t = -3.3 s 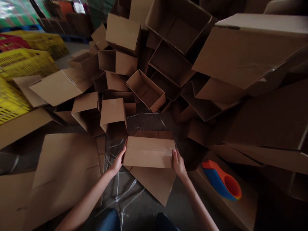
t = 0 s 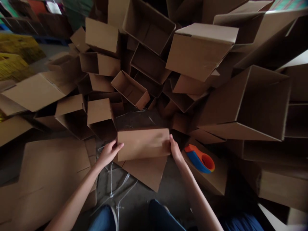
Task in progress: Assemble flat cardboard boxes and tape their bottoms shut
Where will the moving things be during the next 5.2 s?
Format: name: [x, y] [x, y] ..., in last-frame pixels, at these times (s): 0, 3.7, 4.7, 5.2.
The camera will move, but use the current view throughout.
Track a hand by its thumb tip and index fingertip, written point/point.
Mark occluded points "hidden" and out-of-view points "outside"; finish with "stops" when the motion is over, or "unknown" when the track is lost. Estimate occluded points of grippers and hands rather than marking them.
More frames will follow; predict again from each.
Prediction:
brown cardboard box: [143, 144] [84, 95] stops
brown cardboard box: [145, 167] [139, 158] [141, 147] [143, 146]
left hand: [124, 145]/[124, 141] [113, 156]/[111, 157] [110, 139]/[110, 143] [108, 135]/[106, 139]
right hand: [170, 135]/[162, 136] [163, 161]/[162, 163] [172, 147]/[170, 148] [180, 143]/[173, 145]

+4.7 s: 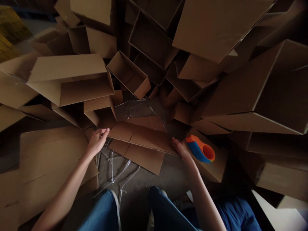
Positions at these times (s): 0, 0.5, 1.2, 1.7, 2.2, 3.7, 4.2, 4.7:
brown cardboard box: [141, 137] [143, 137] [142, 141] [142, 140] [141, 140] [139, 137] [130, 139] [129, 139]
left hand: [108, 129]/[109, 133] [104, 125]/[103, 129] [115, 131]/[109, 129] [116, 132]/[110, 126] [116, 134]/[109, 124] [108, 134]/[94, 116] [107, 136]/[94, 124] [114, 138]/[99, 122]
right hand: [173, 138]/[171, 138] [183, 134]/[174, 136] [175, 141]/[172, 138] [173, 140]/[169, 138] [174, 137]/[169, 137] [176, 137]/[172, 134] [150, 152]/[149, 138] [144, 157]/[144, 139]

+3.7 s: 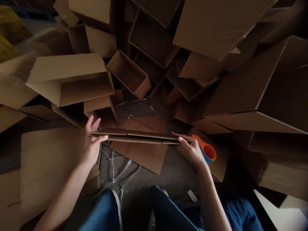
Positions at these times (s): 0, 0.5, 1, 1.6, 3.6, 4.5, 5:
brown cardboard box: [140, 137] [131, 139] [130, 139] [136, 146] [141, 140] stops
left hand: [108, 135]/[94, 116] [107, 137]/[95, 124] [114, 138]/[99, 122] [122, 140]/[106, 120] [117, 129]/[122, 128] [130, 137]/[122, 126] [129, 139]/[121, 128]
right hand: [177, 137]/[172, 134] [151, 152]/[150, 138] [145, 157]/[145, 139] [156, 139]/[154, 135] unknown

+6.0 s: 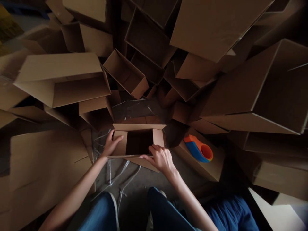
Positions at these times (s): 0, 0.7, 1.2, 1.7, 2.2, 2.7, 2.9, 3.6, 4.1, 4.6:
left hand: [123, 135]/[118, 129] [118, 134]/[118, 131] [123, 143]/[119, 132] [123, 144]/[118, 130] [123, 145]/[119, 132] [123, 145]/[119, 130] [123, 145]/[120, 130] [123, 145]/[119, 127] [122, 143]/[119, 129] [122, 142]/[119, 130]
right hand: [140, 154]/[150, 154] [139, 143]/[142, 142] [139, 145]/[139, 132] [131, 158]/[135, 125] [134, 162]/[135, 132] [135, 159]/[137, 133] [135, 158]/[138, 133] [134, 158]/[134, 144] [138, 145]/[136, 147] [138, 145]/[136, 146]

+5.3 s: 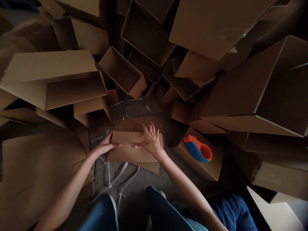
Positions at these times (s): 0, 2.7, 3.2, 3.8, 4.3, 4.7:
brown cardboard box: [135, 146] [142, 148] [141, 153] stops
blue and orange tape dispenser: [197, 149] [131, 144] [136, 141] [136, 141] [134, 141] [131, 141]
left hand: [123, 144]/[119, 132] [119, 146]/[119, 144] [114, 136]/[118, 145] [123, 143]/[119, 147] [120, 140]/[117, 145] [118, 139]/[116, 144]
right hand: [135, 144]/[143, 125] [132, 132]/[139, 139] [139, 130]/[147, 139] [140, 131]/[147, 139] [138, 131]/[145, 139] [135, 132]/[137, 135]

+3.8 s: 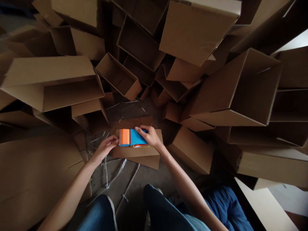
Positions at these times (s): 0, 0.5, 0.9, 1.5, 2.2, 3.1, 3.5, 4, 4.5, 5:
blue and orange tape dispenser: [133, 137] [131, 137] [128, 138] [128, 137] [142, 136] [143, 138] stops
left hand: [121, 140]/[117, 145] [118, 137]/[115, 143] [116, 137]/[114, 142] [113, 135]/[111, 141] [97, 135]/[94, 143] [109, 141]/[103, 147] [112, 143]/[108, 148] [117, 144]/[116, 147] [116, 145]/[113, 148] [109, 135]/[108, 138]
right hand: [136, 128]/[143, 136] [134, 128]/[141, 136] [132, 129]/[134, 132] [132, 148]/[131, 132] [146, 147]/[143, 130] [145, 139]/[150, 139] stops

